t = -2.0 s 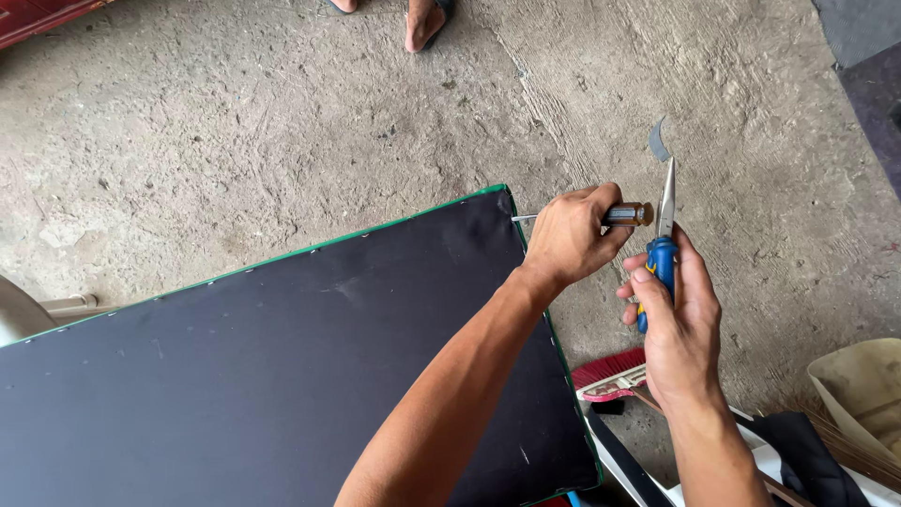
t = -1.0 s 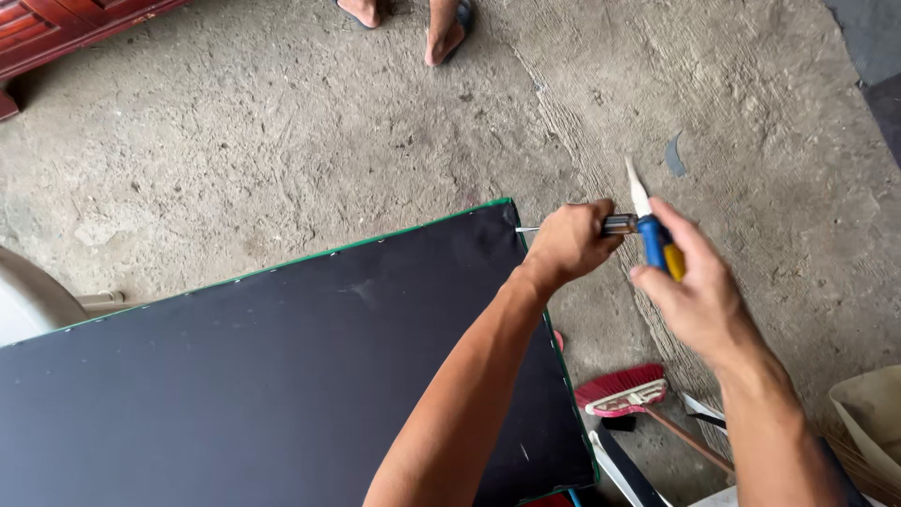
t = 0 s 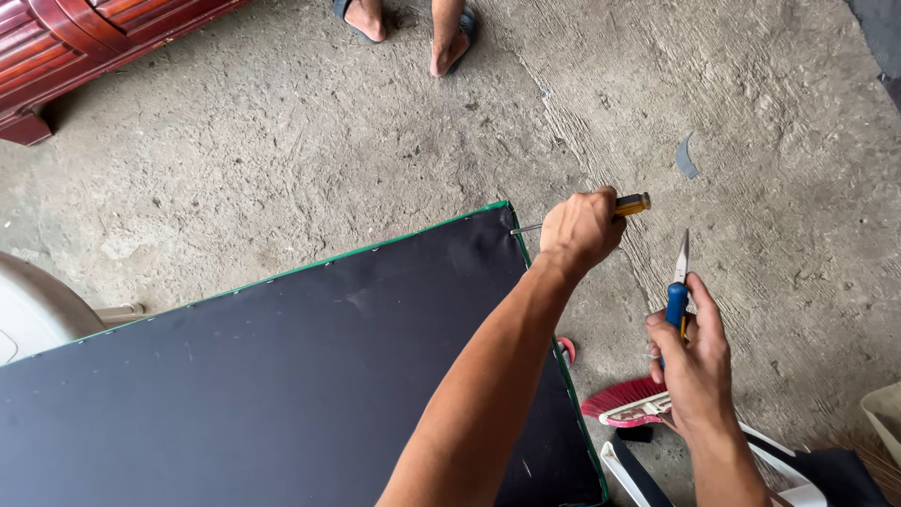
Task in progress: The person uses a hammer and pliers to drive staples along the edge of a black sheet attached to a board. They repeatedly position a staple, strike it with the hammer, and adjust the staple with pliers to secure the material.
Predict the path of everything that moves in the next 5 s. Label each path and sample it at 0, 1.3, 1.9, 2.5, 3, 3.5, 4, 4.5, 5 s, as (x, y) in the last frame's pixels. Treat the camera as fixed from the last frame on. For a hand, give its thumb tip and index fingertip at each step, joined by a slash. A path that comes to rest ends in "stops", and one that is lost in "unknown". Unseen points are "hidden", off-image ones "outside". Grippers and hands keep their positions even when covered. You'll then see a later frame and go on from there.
screwdriver with amber and black handle: (593, 213) (603, 214) (596, 217) (584, 227) (584, 238) (576, 252) (471, 216) (468, 224) (469, 225)
blue and yellow needle-nose pliers: (677, 296) (799, 205) (681, 224) (708, 284) (679, 347) (679, 355) (570, 291) (567, 266) (566, 262)
left hand: (621, 213)/(609, 212) (632, 220)/(613, 214) (620, 220)/(610, 216) (595, 228)/(591, 230) (601, 246)/(595, 248) (593, 259)/(587, 254) (509, 211)/(501, 195) (498, 218)/(484, 207) (500, 217)/(482, 208)
right hand: (652, 321)/(690, 279) (752, 230)/(822, 181) (661, 257)/(696, 184) (681, 308)/(725, 265) (664, 359)/(673, 328) (677, 387)/(661, 342) (570, 314)/(560, 272) (579, 283)/(556, 243) (586, 282)/(563, 237)

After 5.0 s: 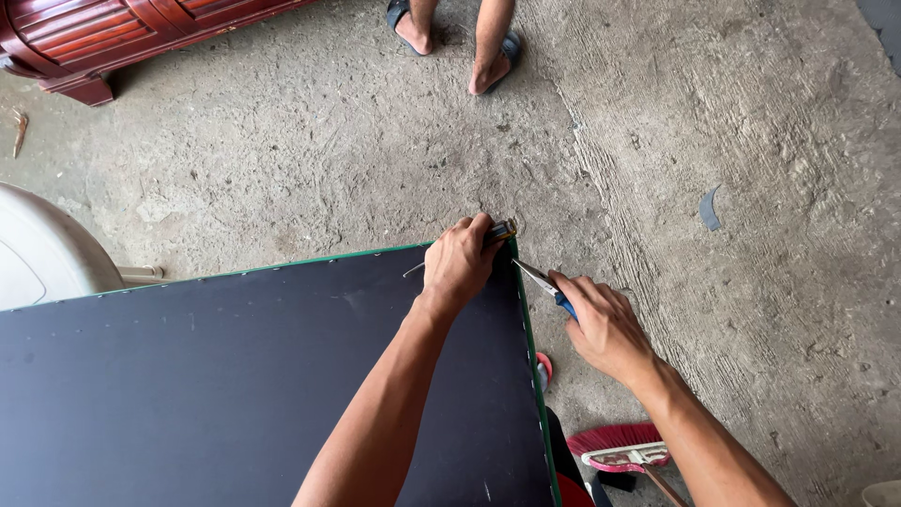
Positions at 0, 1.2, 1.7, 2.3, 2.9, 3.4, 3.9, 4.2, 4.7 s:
screwdriver with amber and black handle: (470, 246) (471, 247) (472, 251) (468, 248) (462, 226) (470, 205) (498, 325) (573, 340) (594, 309)
blue and yellow needle-nose pliers: (559, 296) (555, 285) (541, 318) (555, 286) (543, 293) (620, 365) (593, 384) (647, 398) (700, 394)
left hand: (500, 243)/(485, 233) (501, 243)/(486, 232) (502, 244)/(488, 235) (500, 244)/(487, 229) (485, 223)/(465, 226) (496, 198)/(477, 205) (540, 325)/(527, 309) (617, 358)/(599, 338) (630, 323)/(613, 317)
right hand: (575, 318)/(559, 271) (578, 308)/(553, 263) (536, 336)/(533, 301) (560, 307)/(555, 259) (544, 314)/(525, 280) (617, 376)/(607, 350) (590, 403)/(582, 368) (631, 408)/(638, 373) (692, 413)/(729, 353)

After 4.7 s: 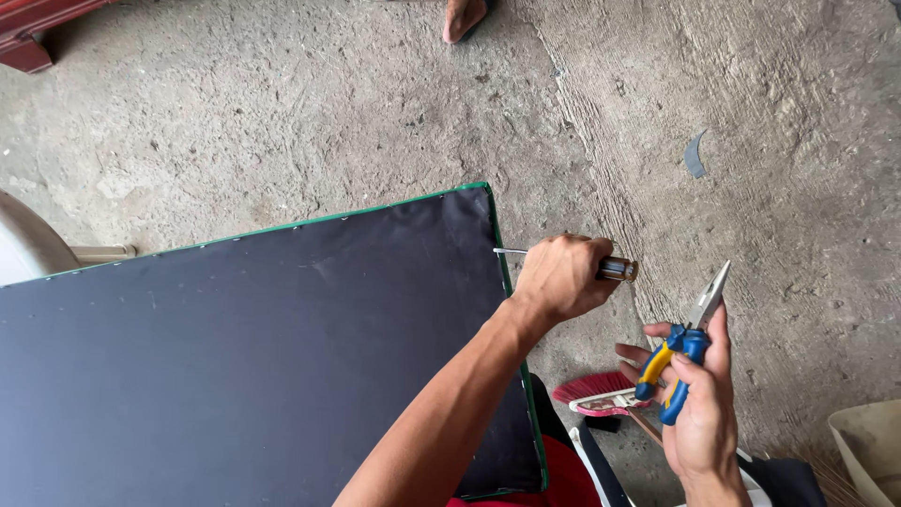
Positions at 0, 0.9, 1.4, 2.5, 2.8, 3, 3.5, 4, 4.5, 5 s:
screwdriver with amber and black handle: (580, 262) (573, 244) (572, 227) (565, 243) (559, 253) (571, 237) (548, 257) (609, 177) (378, 269) (386, 287)
blue and yellow needle-nose pliers: (687, 341) (675, 311) (716, 224) (677, 293) (666, 319) (658, 318) (652, 318) (625, 336) (554, 305) (548, 286)
left hand: (617, 274)/(599, 269) (615, 247)/(594, 247) (601, 231)/(586, 233) (573, 244)/(573, 253) (571, 257)/(568, 263) (589, 234)/(583, 243) (564, 263)/(553, 266) (661, 184)/(629, 204) (412, 244)/(393, 265) (414, 255)/(393, 281)
right hand: (680, 360)/(716, 298) (678, 340)/(679, 276) (671, 257)/(724, 191) (654, 324)/(686, 269) (647, 349)/(673, 300) (639, 347)/(661, 299) (637, 347)/(657, 303) (631, 370)/(612, 320) (587, 326)/(535, 302) (558, 300)/(524, 290)

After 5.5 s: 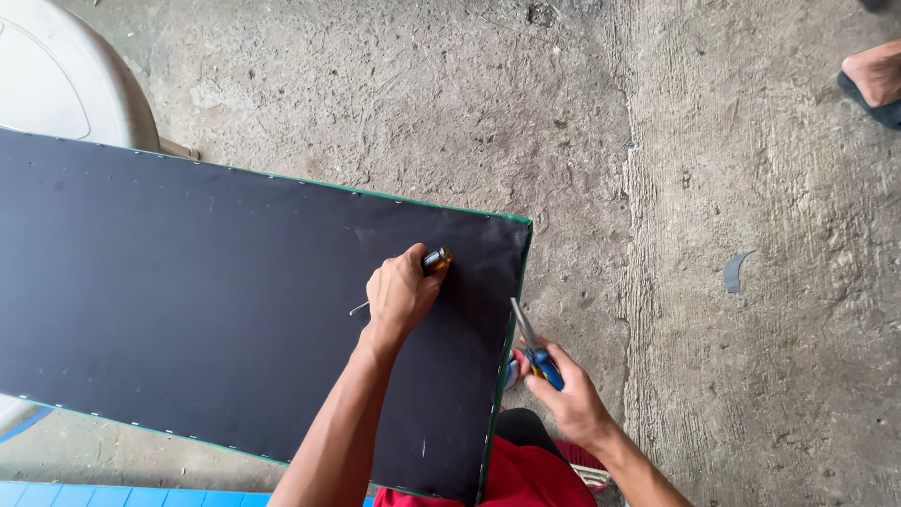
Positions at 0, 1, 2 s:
screwdriver with amber and black handle: (412, 277) (609, 346) (636, 348)
blue and yellow needle-nose pliers: (538, 356) (675, 379) (699, 440)
left hand: (447, 256)/(424, 271) (635, 363)/(622, 354) (668, 371)/(652, 355)
right hand: (531, 378)/(525, 342) (644, 405)/(697, 354) (662, 458)/(728, 422)

